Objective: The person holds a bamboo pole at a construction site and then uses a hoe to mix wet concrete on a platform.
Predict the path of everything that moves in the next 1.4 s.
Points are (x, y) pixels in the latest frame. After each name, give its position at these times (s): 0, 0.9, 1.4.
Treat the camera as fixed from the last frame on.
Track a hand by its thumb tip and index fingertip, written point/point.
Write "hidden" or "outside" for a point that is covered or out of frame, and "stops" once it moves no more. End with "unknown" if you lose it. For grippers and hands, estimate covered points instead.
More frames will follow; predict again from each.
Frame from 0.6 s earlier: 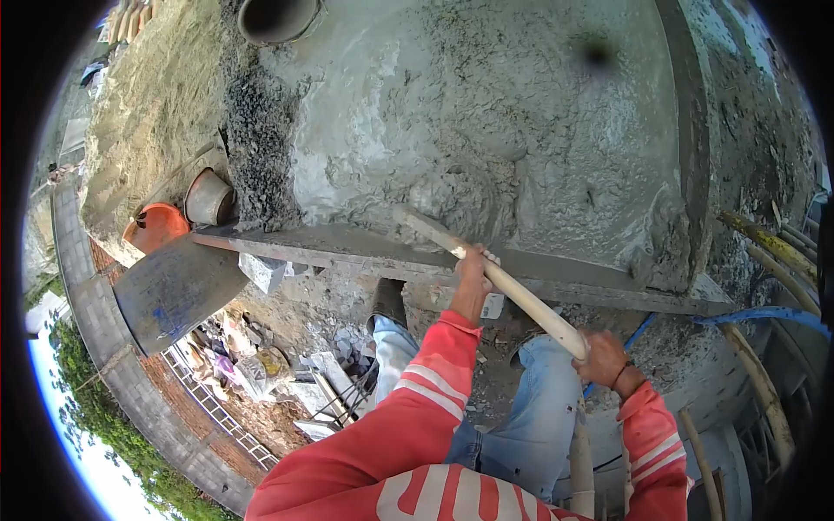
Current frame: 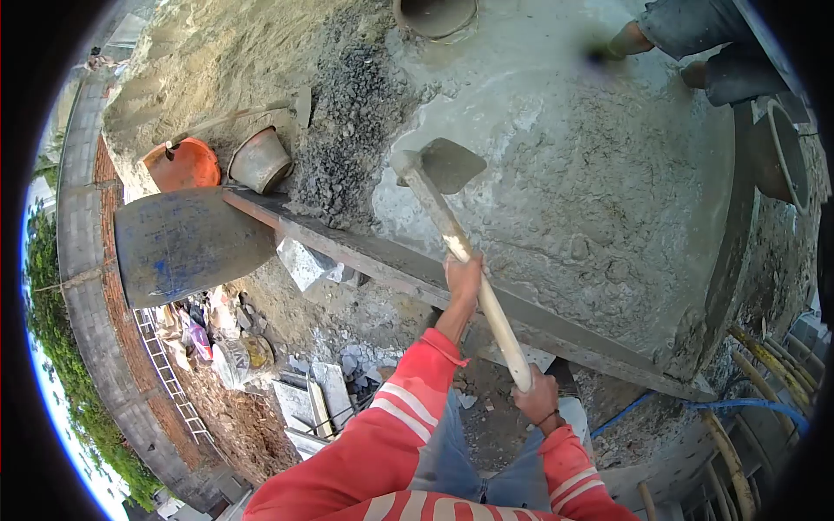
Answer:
wooden-handled hoe: (457, 244) (425, 247) (398, 220)
left hand: (482, 256)/(478, 256) (400, 330)/(405, 321) (205, 309)/(206, 307)
right hand: (517, 387)/(527, 372) (474, 394)/(480, 391) (390, 253)/(413, 261)

